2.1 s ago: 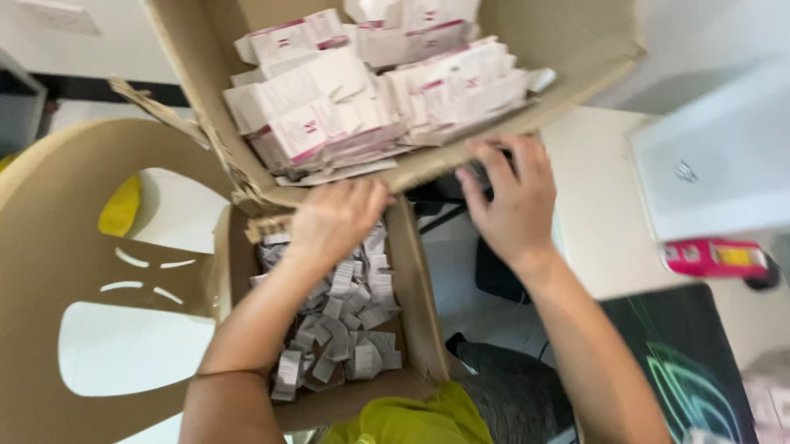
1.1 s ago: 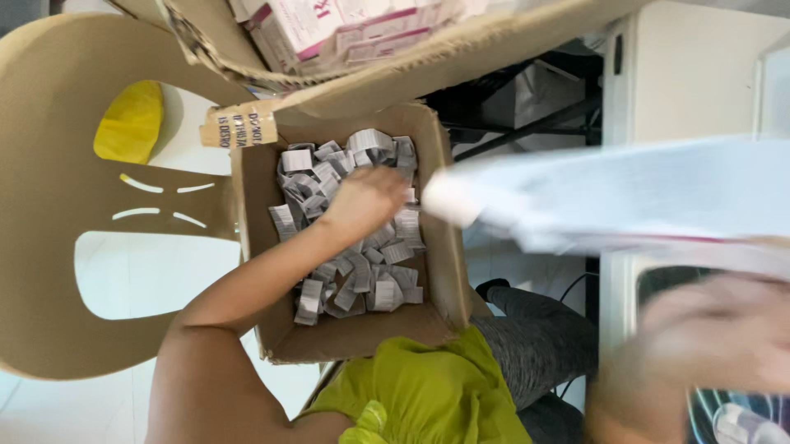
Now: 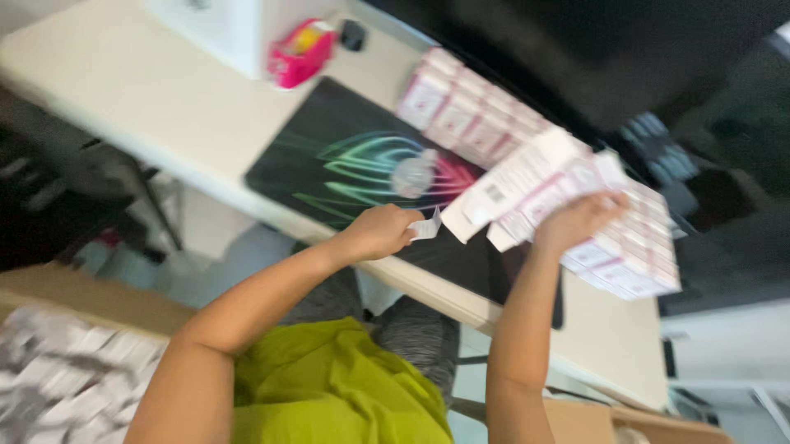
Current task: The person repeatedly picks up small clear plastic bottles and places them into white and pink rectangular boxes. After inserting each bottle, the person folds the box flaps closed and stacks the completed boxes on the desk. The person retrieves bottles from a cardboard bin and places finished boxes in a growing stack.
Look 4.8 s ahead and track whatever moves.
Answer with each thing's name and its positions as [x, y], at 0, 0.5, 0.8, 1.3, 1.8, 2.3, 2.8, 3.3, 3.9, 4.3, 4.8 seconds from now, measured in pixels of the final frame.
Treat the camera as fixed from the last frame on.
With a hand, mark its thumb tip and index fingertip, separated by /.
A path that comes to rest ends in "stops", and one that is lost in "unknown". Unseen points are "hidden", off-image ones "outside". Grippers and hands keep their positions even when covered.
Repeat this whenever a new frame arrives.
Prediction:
white and pink carton: [531, 187] [512, 178] [502, 154] [491, 167] [508, 186] [504, 200] [498, 200] [503, 185] [499, 140] [495, 161] [497, 167]
folded paper leaflet: [425, 227] [474, 200] [474, 200] [474, 200] [474, 200] [474, 200] [474, 200] [474, 200] [474, 200] [474, 200] [449, 206]
left hand: [414, 234]/[422, 221] [498, 222]/[505, 145] [511, 199]/[500, 100] [479, 173]/[485, 146] [498, 188]/[512, 142] [497, 206]/[516, 172] [493, 203]/[509, 163] [491, 157]/[505, 136] [496, 164]/[477, 128] [495, 159]/[485, 149] [420, 185]/[424, 159]
right hand: [601, 198]/[611, 190] [547, 175]/[547, 180] [511, 172]/[509, 176] [540, 173]/[546, 155] [535, 168]/[535, 152] [577, 177]/[568, 171] [526, 181]/[530, 178] [528, 169]/[528, 154] [524, 173]/[523, 157] [477, 192]/[500, 170] [432, 221]/[434, 215]

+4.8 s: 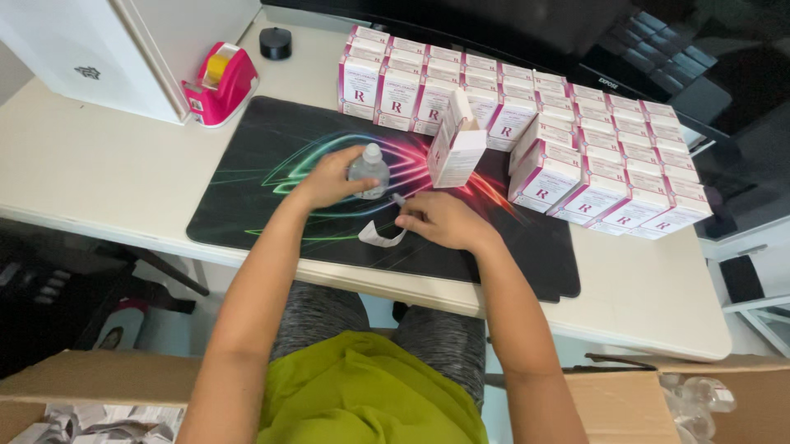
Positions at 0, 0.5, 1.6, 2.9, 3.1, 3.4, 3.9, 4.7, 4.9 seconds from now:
white and pink carton: [457, 148] [457, 148] [457, 148] [457, 139] [452, 138] [439, 139] [429, 136] stops
folded paper leaflet: [383, 228] [411, 224] [391, 192] [499, 114] [481, 108] [456, 142] [456, 122] [435, 142] [432, 140]
small clear plastic bottle: [368, 173] [392, 209] [393, 173] [521, 114] [499, 109] [472, 141] [474, 125] [458, 139] [455, 143]
left hand: [380, 183]/[379, 151] [394, 227]/[399, 184] [376, 180]/[381, 154] [453, 160]/[432, 96] [440, 163]/[437, 98] [421, 159]/[430, 100] [421, 169]/[433, 114] [418, 170]/[435, 107] [421, 169]/[437, 107]
right hand: [404, 219]/[406, 210] [409, 186]/[410, 165] [400, 189]/[405, 149] [488, 121]/[538, 89] [467, 134]/[507, 87] [450, 174]/[468, 119] [454, 156]/[481, 104] [444, 171]/[465, 118] [447, 170]/[465, 121]

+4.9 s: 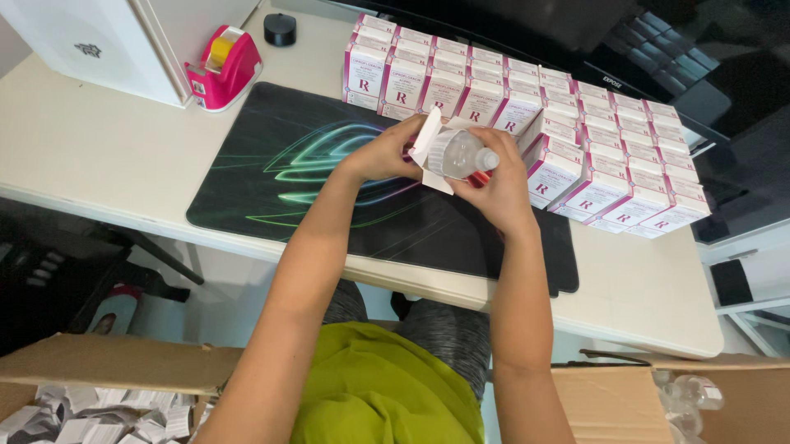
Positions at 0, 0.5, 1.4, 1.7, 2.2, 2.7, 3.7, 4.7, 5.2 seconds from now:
white and pink carton: [433, 150] [437, 157] [443, 155] [447, 160] [451, 164] [463, 177] [444, 167] [451, 175] [461, 163]
small clear plastic bottle: [462, 155] [465, 163] [467, 167] [474, 164] [476, 173] hidden hidden hidden hidden
left hand: [424, 178]/[443, 116] [426, 184]/[448, 122] [435, 186]/[452, 128] [436, 191]/[456, 134] [439, 194]/[460, 138] [448, 207]/[475, 152] [409, 185]/[453, 143] [423, 198]/[468, 150] [443, 195]/[469, 144]
right hand: [450, 181]/[471, 132] [454, 186]/[473, 145] [453, 189]/[473, 145] [450, 192]/[471, 145] [454, 186]/[471, 149] [455, 196]/[471, 176] [464, 175]/[459, 160] [450, 202]/[437, 183] [464, 179]/[459, 164]

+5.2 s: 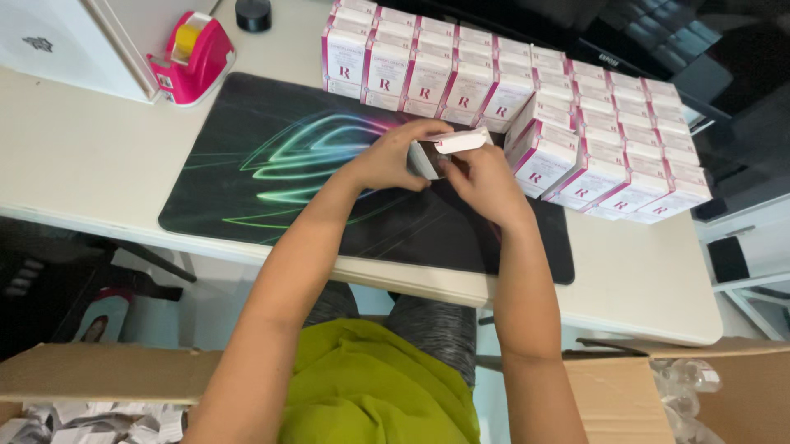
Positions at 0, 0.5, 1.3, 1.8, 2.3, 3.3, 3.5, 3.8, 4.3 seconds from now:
left hand: [424, 186]/[448, 132] [419, 184]/[436, 118] [418, 188]/[453, 136] [419, 187]/[447, 130] [420, 186]/[442, 128] [415, 186]/[439, 130] [419, 187]/[444, 137] [418, 189]/[442, 126] [417, 190]/[444, 140]
right hand: [444, 169]/[438, 153] [454, 144]/[450, 103] [429, 176]/[429, 161] [433, 160]/[431, 153] [440, 168]/[434, 158] [447, 179]/[441, 161] [431, 179]/[434, 168] [433, 174]/[430, 165] [427, 184]/[420, 175]

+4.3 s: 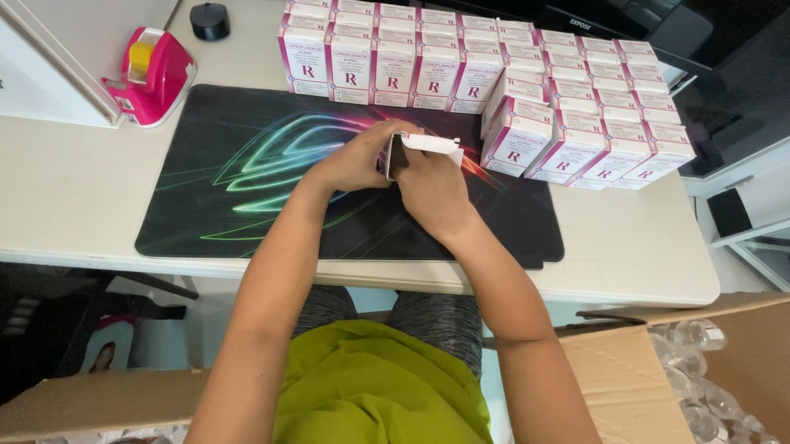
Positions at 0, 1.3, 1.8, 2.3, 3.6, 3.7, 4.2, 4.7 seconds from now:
white and pink carton: [415, 152] [406, 127] [408, 128] [405, 138] [230, 16] [240, 18] outside [328, 10]
left hand: [395, 185]/[417, 131] [394, 156]/[384, 111] [396, 161]/[404, 118] [399, 155]/[381, 109] [242, 29]/outside [258, 42]/[227, 1] [273, 9]/outside [316, 30]/outside
right hand: [404, 178]/[395, 169] [427, 109]/[436, 75] [440, 84]/[448, 49] [419, 130]/[415, 115] [429, 119]/[425, 95] [428, 123]/[422, 98] [421, 128]/[417, 104] [427, 123]/[425, 99]

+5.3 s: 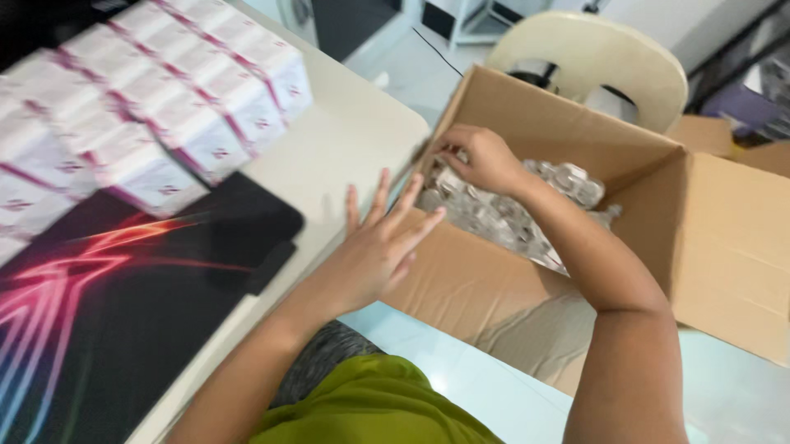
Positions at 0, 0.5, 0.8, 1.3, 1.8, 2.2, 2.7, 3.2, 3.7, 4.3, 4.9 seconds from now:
small clear plastic bottle: hidden hidden [477, 197] [486, 127] [120, 318] outside stops
left hand: [412, 258]/[442, 213] [463, 249]/[456, 227] [466, 246]/[460, 225] [389, 257]/[393, 221] outside unknown
right hand: [445, 157]/[439, 153] [464, 212]/[465, 182] [461, 210]/[463, 189] [464, 149]/[467, 116] [134, 343]/[92, 293] outside outside outside outside outside outside

